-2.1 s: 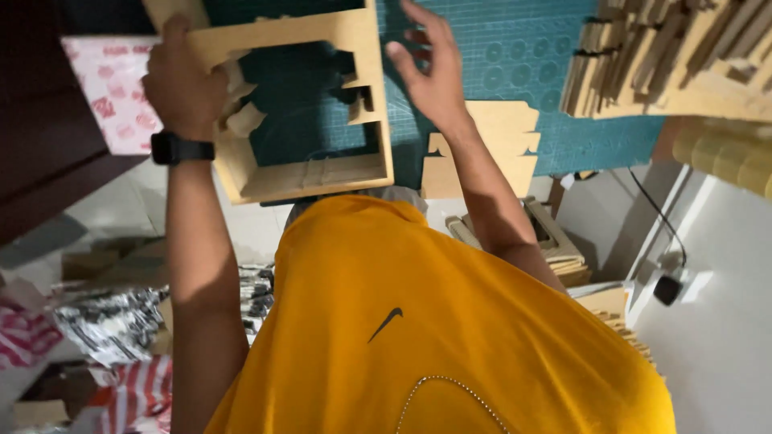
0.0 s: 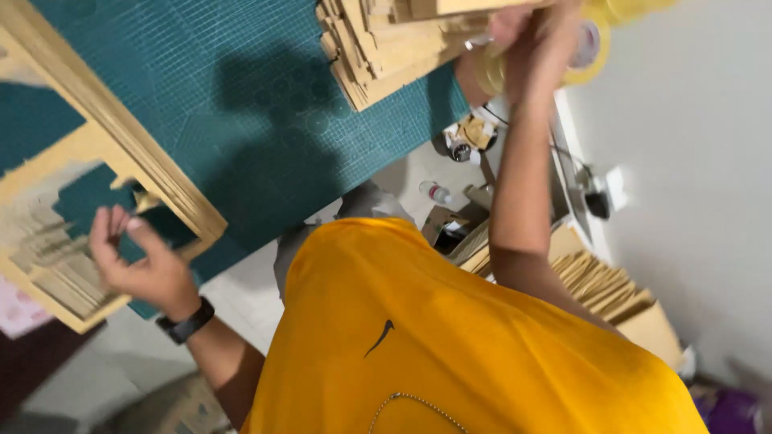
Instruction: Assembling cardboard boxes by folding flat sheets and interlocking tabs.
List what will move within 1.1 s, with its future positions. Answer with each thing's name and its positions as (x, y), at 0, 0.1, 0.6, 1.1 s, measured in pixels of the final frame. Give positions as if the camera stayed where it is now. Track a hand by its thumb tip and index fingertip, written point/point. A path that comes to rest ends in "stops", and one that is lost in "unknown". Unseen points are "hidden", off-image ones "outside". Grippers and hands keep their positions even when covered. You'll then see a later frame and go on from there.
left hand: (123, 226)/(100, 214) (135, 202)/(119, 190) (177, 248)/(169, 241) (43, 395)/(43, 379)

